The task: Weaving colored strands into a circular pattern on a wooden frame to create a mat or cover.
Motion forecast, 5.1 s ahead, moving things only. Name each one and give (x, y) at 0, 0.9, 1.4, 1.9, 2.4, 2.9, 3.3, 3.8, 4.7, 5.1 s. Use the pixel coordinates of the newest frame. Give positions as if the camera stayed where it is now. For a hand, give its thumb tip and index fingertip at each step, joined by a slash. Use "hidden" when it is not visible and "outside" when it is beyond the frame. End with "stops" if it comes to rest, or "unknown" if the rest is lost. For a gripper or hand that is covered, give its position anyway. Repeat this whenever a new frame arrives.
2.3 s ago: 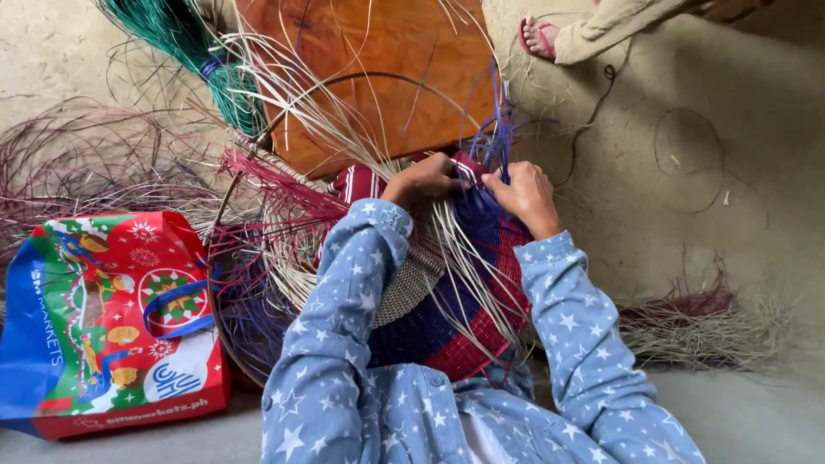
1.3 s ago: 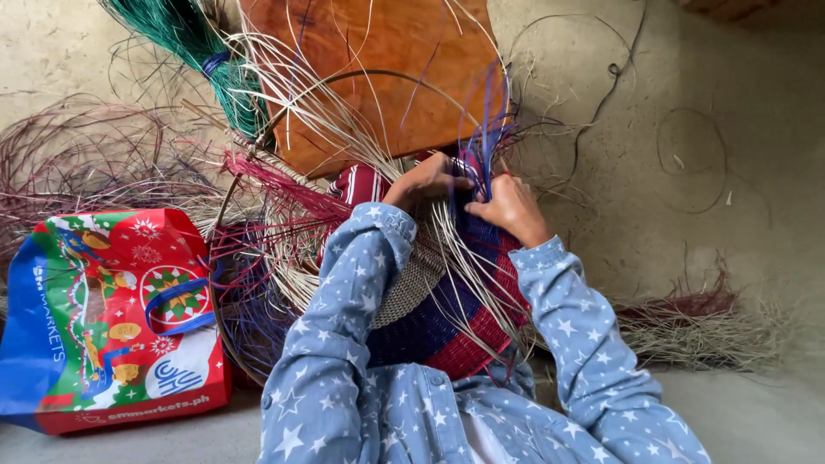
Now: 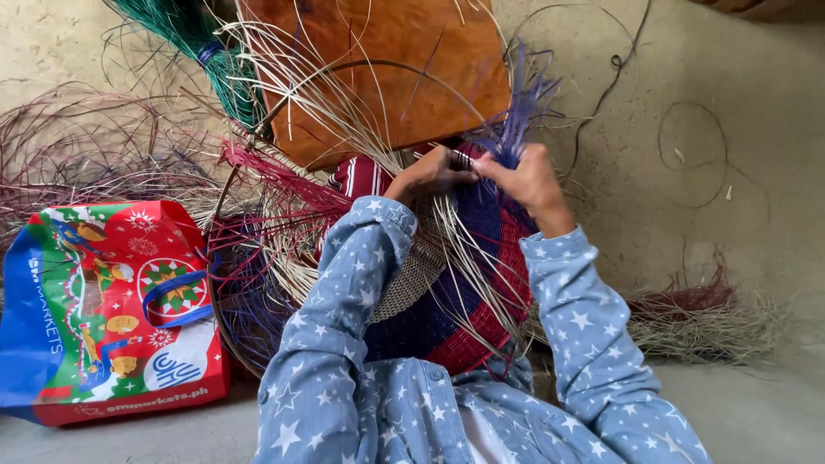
bunch of blue-purple strands: (513, 126) (507, 131) (503, 118) (520, 122) (509, 135) (537, 140) (494, 138) (494, 146) (495, 128) (490, 127)
left hand: (478, 181)/(469, 185) (477, 181)/(470, 179) (476, 177)/(469, 178) (476, 183)/(468, 178) (481, 177)/(467, 182) (480, 182)/(474, 182) (478, 182)/(465, 167) (477, 184)/(468, 184) stops
right hand: (480, 166)/(494, 180) (495, 179)/(492, 176) (474, 156)/(480, 149) (479, 161)/(486, 146) (473, 187)/(474, 189) (517, 200)/(509, 147) (484, 196)/(495, 191) (482, 199)/(489, 191) (474, 168)/(483, 157) (475, 154)/(482, 171)

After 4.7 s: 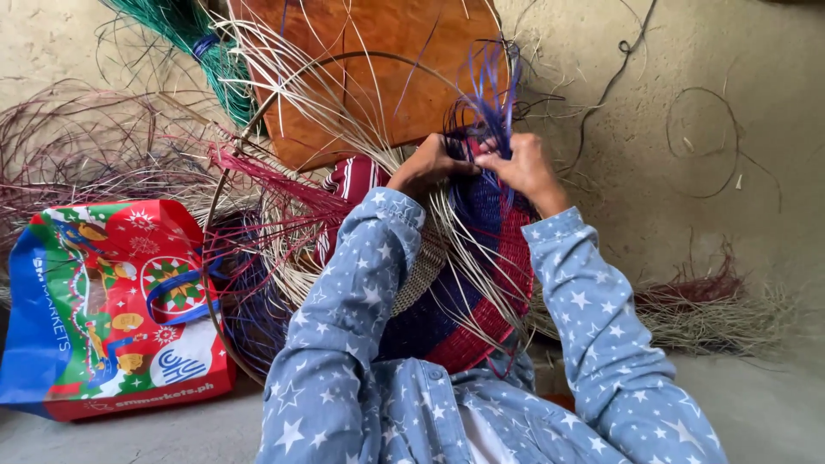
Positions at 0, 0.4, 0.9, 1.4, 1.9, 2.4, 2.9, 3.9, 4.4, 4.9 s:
right hand: (475, 160)/(484, 149) (476, 146)/(483, 164) (490, 177)/(498, 176) (489, 160)/(484, 162) (484, 157)/(483, 152) (473, 174)/(480, 171) (489, 175)/(507, 162) (490, 160)/(487, 158) (490, 156)/(487, 151) (489, 156)/(486, 151)

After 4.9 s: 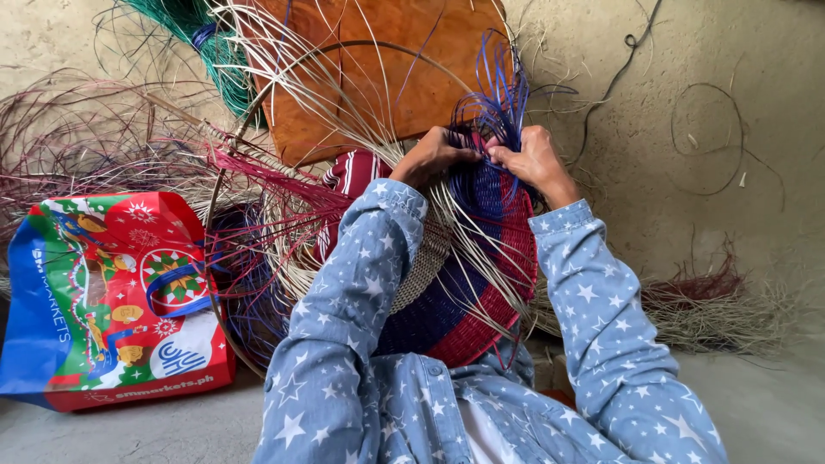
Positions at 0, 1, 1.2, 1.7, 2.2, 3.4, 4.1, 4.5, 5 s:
bunch of blue-purple strands: (505, 113) (486, 110) (488, 113) (495, 125) (505, 112) (507, 110) (512, 129) (512, 134) (528, 121)
left hand: (484, 158)/(475, 158) (482, 158)/(474, 160) (486, 154)/(479, 159) (483, 159)/(474, 163) (484, 158)/(477, 162) (482, 157)/(472, 163) (475, 146)/(464, 155) (479, 153)/(469, 155) (507, 125)/(521, 107)
right hand: (493, 152)/(490, 147) (474, 148)/(484, 137) (473, 157)/(482, 147) (493, 171)/(510, 170) (492, 146)/(494, 161) (484, 149)/(495, 151) (484, 171)/(492, 142) (493, 179)/(502, 166) (508, 164)/(510, 158)

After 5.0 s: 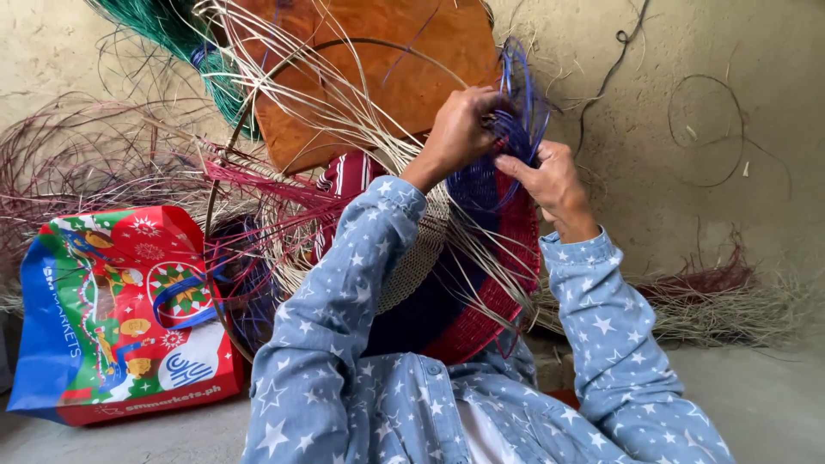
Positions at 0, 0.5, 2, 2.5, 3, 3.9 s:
bunch of blue-purple strands: (520, 122) (548, 106) (610, 156) (655, 170) (607, 235) hidden
left hand: (499, 127)/(512, 109) (528, 92)/(548, 57) unknown
right hand: (501, 166)/(503, 160) (534, 165)/(534, 138) (581, 240)/(586, 218) (633, 263)/(639, 247) (571, 281)/(571, 275) unknown

